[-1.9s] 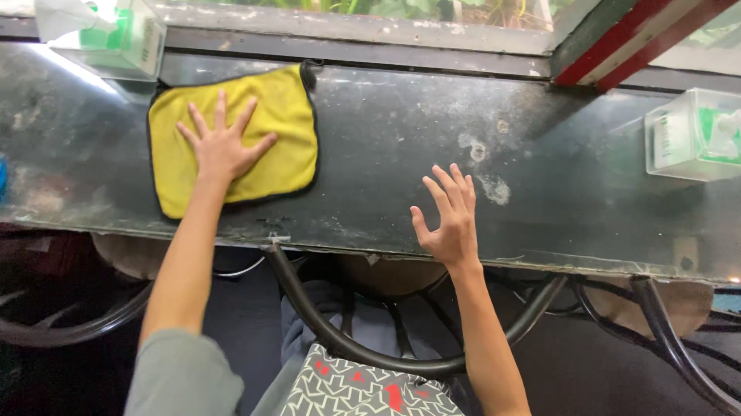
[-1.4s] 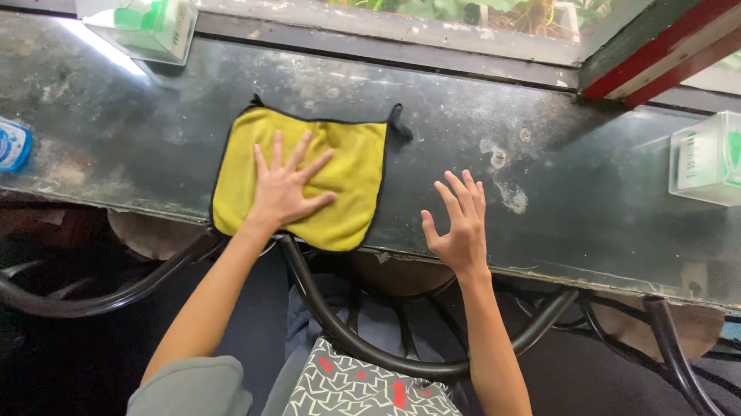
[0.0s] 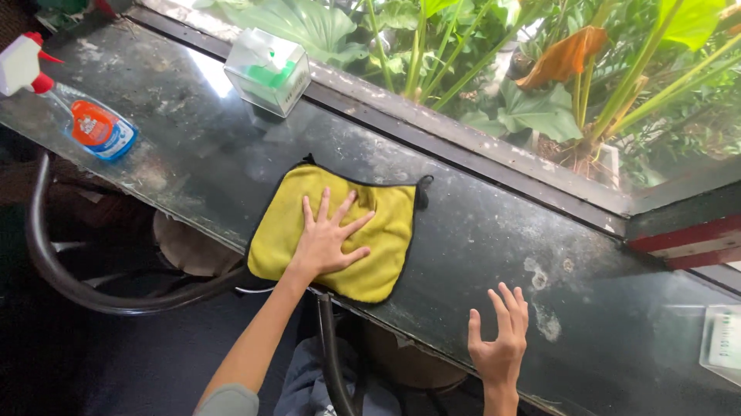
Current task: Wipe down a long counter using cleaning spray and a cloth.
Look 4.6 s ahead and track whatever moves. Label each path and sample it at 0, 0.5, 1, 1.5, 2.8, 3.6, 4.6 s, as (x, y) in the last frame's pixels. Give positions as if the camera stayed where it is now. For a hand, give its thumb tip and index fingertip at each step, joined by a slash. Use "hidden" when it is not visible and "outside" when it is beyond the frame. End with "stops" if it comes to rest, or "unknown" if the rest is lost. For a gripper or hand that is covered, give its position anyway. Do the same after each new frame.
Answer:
yellow cloth with black trim: (333, 231) (324, 198) (319, 192) (317, 207) (353, 244) (320, 194) (373, 238)
left hand: (372, 250)/(375, 211) (364, 212)/(362, 176) (360, 204)/(356, 166) (355, 216)/(355, 179) (387, 263)/(392, 222) (357, 207)/(357, 170) (407, 268)/(420, 233)
right hand: (475, 314)/(489, 294) (472, 313)/(484, 294) (472, 315)/(483, 296) (470, 315)/(482, 296) (446, 314)/(464, 283) (437, 304)/(449, 276) (436, 305)/(448, 277)

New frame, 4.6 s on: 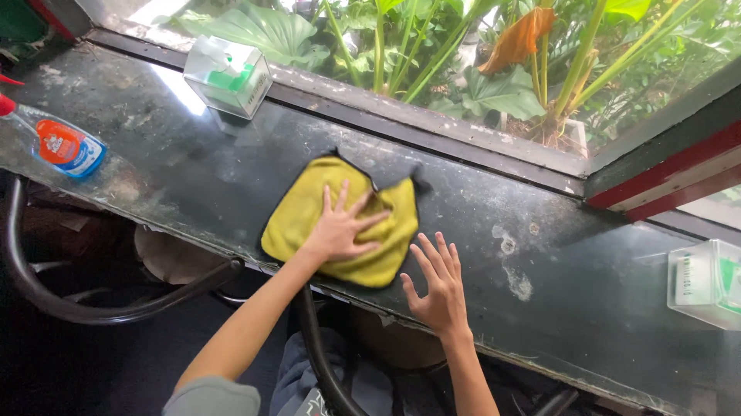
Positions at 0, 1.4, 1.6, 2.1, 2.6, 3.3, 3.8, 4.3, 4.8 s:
yellow cloth with black trim: (342, 222) (335, 206) (335, 230) (346, 197) (315, 186) (325, 194) (341, 180) (383, 238) (415, 252)
left hand: (377, 246)/(387, 212) (376, 229)/(380, 196) (365, 254)/(375, 217) (385, 218)/(385, 185) (346, 201)/(347, 171) (355, 210)/(355, 174) (378, 197)/(375, 164) (387, 243)/(396, 215) (354, 223)/(362, 209)
right hand: (402, 274)/(410, 246) (404, 272)/(406, 248) (406, 270)/(409, 246) (408, 270)/(410, 247) (411, 265)/(415, 242) (407, 264)/(410, 242) (405, 261)/(407, 240) (395, 234)/(396, 213) (387, 258)/(423, 224)

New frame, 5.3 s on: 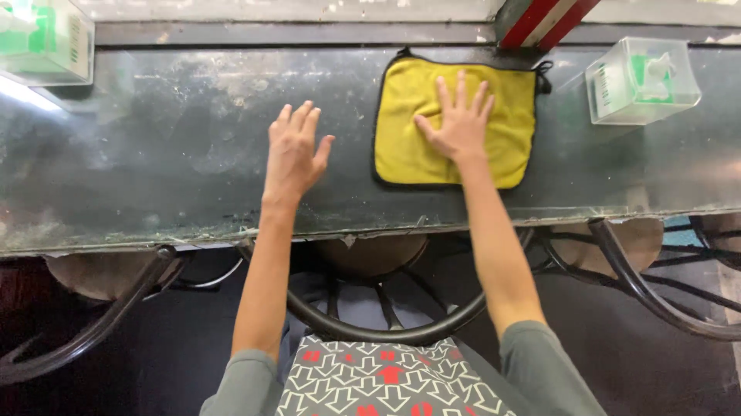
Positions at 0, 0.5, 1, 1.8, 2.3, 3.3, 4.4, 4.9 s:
yellow cloth with black trim: (456, 122) (486, 134) (451, 164) (489, 123) (471, 169) (510, 107) (473, 184) (473, 142)
left hand: (330, 138)/(318, 112) (332, 134)/(319, 109) (330, 138)/(316, 117) (324, 136)/(311, 116) (323, 139)/(309, 118) (327, 143)/(315, 124) (329, 147)/(321, 129) (333, 151)/(326, 132)
right hand: (413, 121)/(439, 79) (445, 135)/(467, 93) (413, 162)/(427, 121) (447, 119)/(469, 83) (434, 166)/(448, 124) (472, 94)/(497, 62) (435, 190)/(444, 146) (432, 144)/(446, 107)

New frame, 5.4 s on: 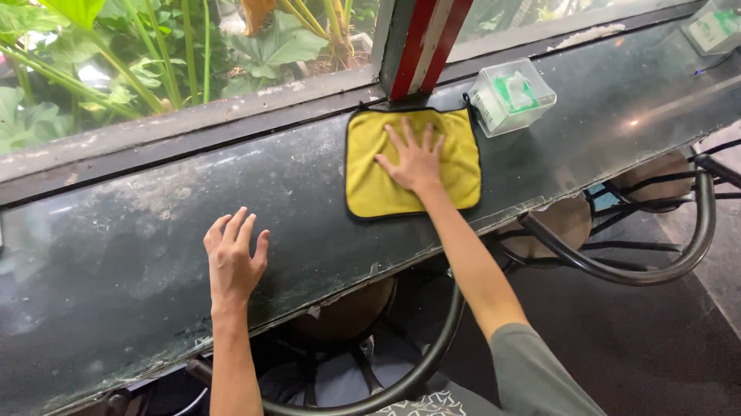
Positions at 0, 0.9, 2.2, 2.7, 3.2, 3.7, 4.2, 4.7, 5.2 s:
yellow cloth with black trim: (412, 162) (395, 190) (401, 165) (435, 180) (408, 218) (404, 178) (428, 178) (437, 181) (428, 202)
right hand: (377, 163)/(386, 130) (360, 200)/(362, 163) (368, 166)/(374, 135) (404, 179)/(406, 147) (384, 230)/(374, 198) (370, 182)/(371, 154) (397, 177)/(399, 148) (408, 174)/(412, 146) (399, 211)/(398, 179)

